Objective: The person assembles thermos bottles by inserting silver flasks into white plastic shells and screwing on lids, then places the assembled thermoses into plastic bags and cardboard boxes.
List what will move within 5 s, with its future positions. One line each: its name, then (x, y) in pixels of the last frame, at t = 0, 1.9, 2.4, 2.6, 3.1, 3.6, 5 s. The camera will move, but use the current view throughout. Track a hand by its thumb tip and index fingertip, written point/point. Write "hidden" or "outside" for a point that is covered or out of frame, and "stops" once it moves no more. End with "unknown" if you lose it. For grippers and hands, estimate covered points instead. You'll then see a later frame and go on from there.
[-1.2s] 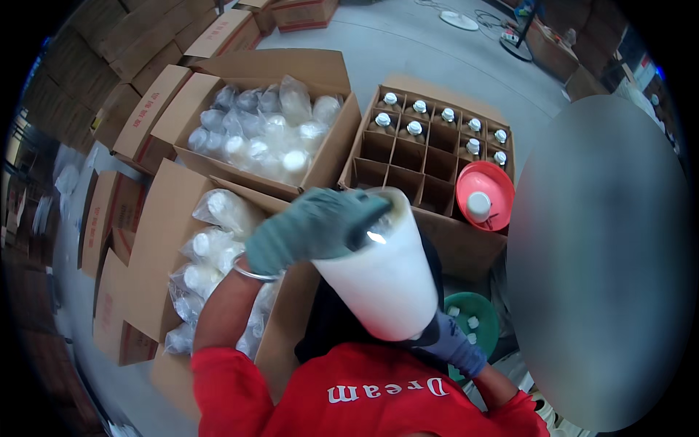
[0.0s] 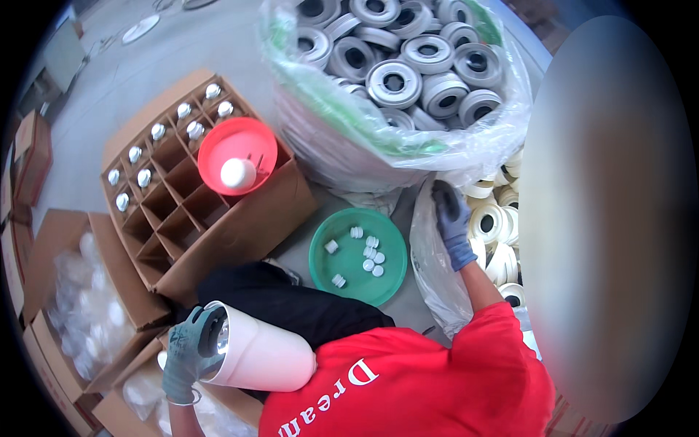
white thermos shell with handle: (260, 352) (254, 357) (254, 357) (255, 358) (260, 353) (265, 364) (254, 319)
silver glass flask: (220, 336) (218, 351) (218, 351) hidden hidden hidden hidden
cream round thermos base: hidden (112, 295) (163, 323) (198, 340) (216, 339) (211, 342) hidden
left hand: (226, 343)/(218, 311) (145, 336)/(111, 300) (164, 350)/(156, 322) (211, 363)/(188, 332) (229, 364)/(204, 340) (197, 338)/(197, 319) (226, 335)/(214, 318)
right hand: (438, 198)/(440, 185) (146, 301)/(104, 286) (187, 281)/(185, 274) (191, 304)/(181, 297) (202, 316)/(197, 322) (227, 347)/(216, 330) (253, 301)/(226, 277)

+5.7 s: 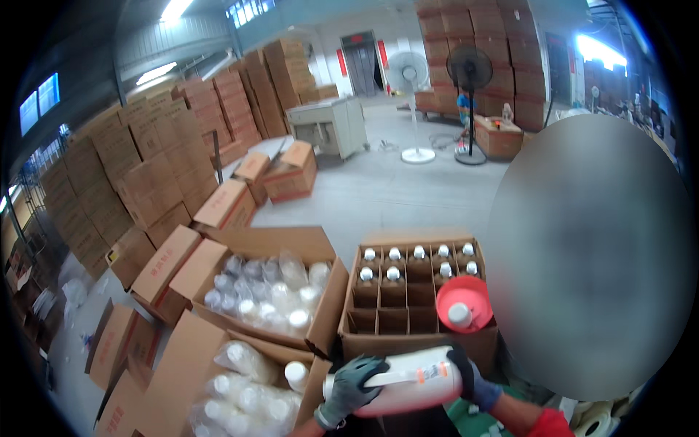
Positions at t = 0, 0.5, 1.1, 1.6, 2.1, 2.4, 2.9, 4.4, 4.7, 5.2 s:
white thermos shell with handle: (406, 382) (406, 373) (415, 376) (399, 413) (324, 353) (327, 347) (398, 418) stops
cream round thermos base: (453, 374) (452, 353) (460, 359) (406, 378) hidden hidden hidden hidden hidden hidden
white thermos cup cap: (460, 315) (460, 315) (460, 315) (460, 315) (447, 304) (414, 338) (400, 364) (391, 358) stops
clear plastic bag: hidden hidden hidden hidden hidden hidden hidden (396, 331) (401, 320) (375, 350)
left hand: (376, 385)/(379, 369) (365, 375)/(368, 362) (385, 381)/(390, 366) (373, 415)/(369, 395) (305, 369)/(311, 382) (313, 372)/(327, 363) (358, 407)/(355, 384) (338, 330)/(338, 322) (372, 346)/(359, 323) (360, 332)/(360, 325)
right hand: (448, 359)/(440, 348) (448, 347)/(437, 327) (450, 339)/(437, 333) (401, 370)/(389, 356) (450, 319)/(446, 296) (411, 352)/(409, 324) (394, 356)/(389, 348) (393, 318)/(394, 318) (399, 301)/(394, 305) (383, 333)/(389, 326)

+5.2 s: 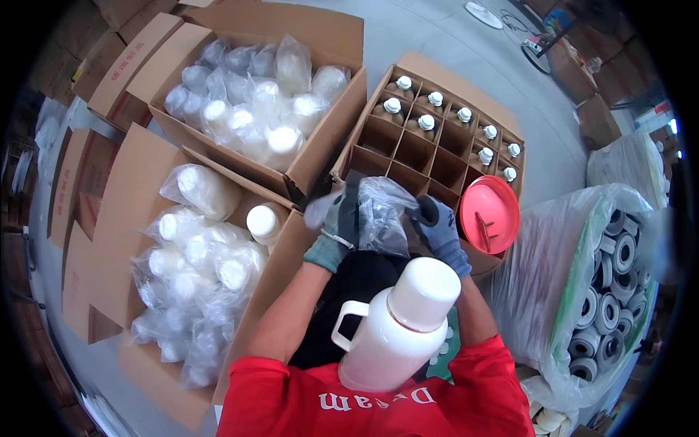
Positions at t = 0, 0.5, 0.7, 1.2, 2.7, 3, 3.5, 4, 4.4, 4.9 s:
white thermos shell with handle: (386, 341) (386, 341) (386, 341) (364, 330) (230, 209) stops
white thermos cup cap: (424, 293) (424, 293) (424, 293) (395, 275) (221, 198) stops
clear plastic bag: (371, 213) (382, 248) (379, 233) (363, 298) (230, 207) stops
clear plastic bag: hidden hidden hidden hidden (338, 317) (325, 325) (352, 267) stops
white thermos shell with handle: (272, 229) (272, 229) (272, 229) (272, 229) (272, 229) (272, 229) (257, 227) (245, 214) (359, 325) (354, 280)
white thermos cup cap: (262, 221) (262, 221) (262, 221) (262, 221) (262, 221) (262, 221) (261, 215) (175, 270) (376, 390) (370, 385)
left hand: (375, 202)/(376, 189) (341, 324)/(358, 301) (327, 308)/(330, 286) (301, 344)/(308, 335) (250, 254)/(253, 243) (259, 266)/(261, 256) (256, 267)/(256, 258) (228, 290)/(232, 277) (330, 310)/(336, 277) (302, 246)/(326, 241)
right hand: (404, 216)/(413, 207) (449, 320)/(454, 308) (435, 336)/(436, 322) (397, 394)/(391, 382) (348, 323)/(351, 320) (318, 352)/(312, 342) (351, 269)/(363, 256) (379, 195)/(371, 181) (408, 342)/(418, 323) (415, 348)/(417, 310)

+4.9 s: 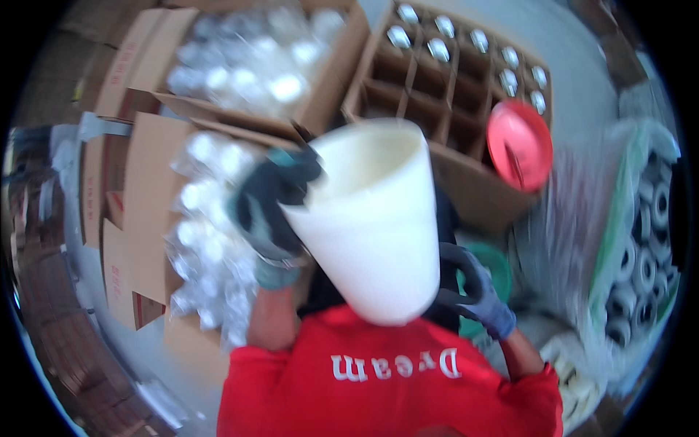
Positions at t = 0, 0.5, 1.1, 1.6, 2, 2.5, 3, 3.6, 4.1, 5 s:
white thermos shell with handle: (369, 219) (379, 240) (400, 259) (391, 247) (384, 240) (384, 240) (364, 276) (351, 264) (368, 222) (396, 201)
silver glass flask: (438, 49) (438, 49) (438, 49) (435, 56) (462, 29) (418, 81) (311, 268) (358, 263) (413, 255) (425, 184)
left hand: (282, 181)/(317, 174) (290, 265)/(322, 235) (373, 192)/(384, 210) (379, 146)/(388, 168) (377, 72)/(398, 76) (321, 31)/(363, 30) (312, 264)/(302, 221) (325, 279)/(318, 248) (373, 238)/(376, 202) (389, 225)/(387, 198)
right hand: (441, 296)/(445, 251) (399, 321)/(402, 309) (499, 216)/(484, 209) (427, 60)/(438, 43) (462, 48)/(467, 23) (471, 199)/(487, 131) (420, 340)/(449, 302) (413, 346)/(458, 284) (391, 378)/(434, 283) (390, 308)/(391, 124)

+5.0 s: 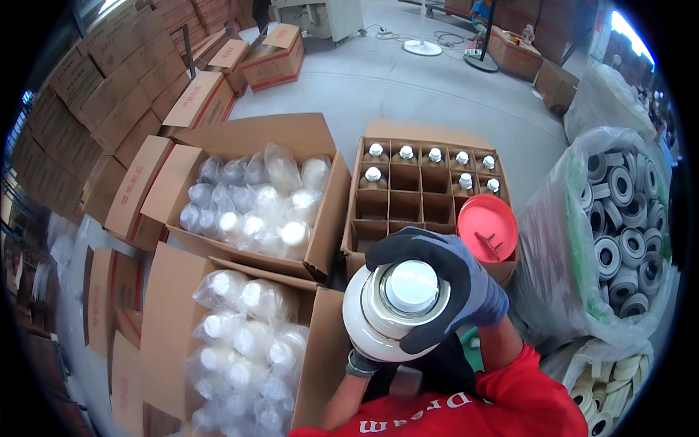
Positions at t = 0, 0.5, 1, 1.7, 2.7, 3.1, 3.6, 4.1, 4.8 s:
white thermos shell with handle: (395, 309) (334, 340) (337, 352) (347, 342) (411, 360) (419, 363) (419, 371) stops
white thermos cup cap: (405, 382) (405, 382) (401, 377) (424, 330) (443, 393) (449, 402) (438, 418) (420, 419) (420, 419)
silver glass flask: (412, 286) (396, 339) (381, 344) hidden hidden hidden hidden (422, 342) (422, 342)
left hand: (395, 331)/(387, 311) (321, 350)/(308, 329) (338, 369)/(324, 348) (325, 356)/(313, 339) (403, 328)/(410, 311) (405, 327)/(412, 312) (422, 328)/(411, 318) (444, 282)/(442, 250) (441, 301)/(438, 249)
right hand: (403, 339)/(382, 255) (400, 386)/(406, 329) (396, 393)/(404, 363) (449, 348)/(432, 339) (549, 349)/(555, 347) (555, 402)/(569, 401) (602, 384)/(615, 371) (480, 264)/(463, 248) (444, 242)/(421, 256)

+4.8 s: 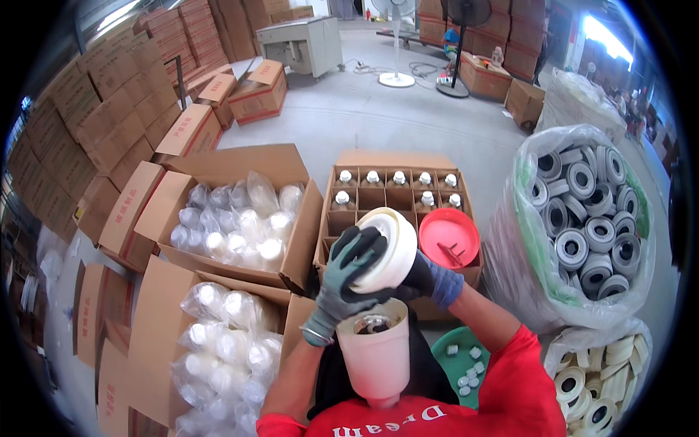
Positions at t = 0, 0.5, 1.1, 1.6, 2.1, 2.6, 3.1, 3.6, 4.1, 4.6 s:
white thermos shell with handle: (375, 352) (373, 353) (373, 362) (376, 370) (404, 375) (400, 348) (390, 351) (403, 324) stops
white thermos cup cap: (382, 401) (376, 396) hidden hidden (348, 412) (337, 401) (323, 387) (335, 364) (340, 368) (345, 372)
cream round thermos base: (382, 251) (370, 313) (367, 327) (365, 339) (450, 343) (448, 329) (442, 325) (455, 302) (455, 302) (446, 291)
left hand: (384, 287)/(373, 240) (361, 348)/(372, 305) (352, 338)/(362, 323) (348, 345)/(354, 330) (371, 359)/(370, 345) (358, 347)/(365, 337) (345, 333)/(355, 322) (351, 318)/(358, 305) (359, 313)/(367, 301) (355, 321)/(360, 313)
right hand: (384, 238)/(368, 253) (390, 288)/(375, 290) (373, 305)/(359, 304) (373, 326)/(356, 319) (438, 340)/(433, 320) (440, 311)/(424, 305) (442, 309)/(418, 290) (448, 292)/(432, 270) (449, 297)/(434, 273) (453, 305)/(429, 264)

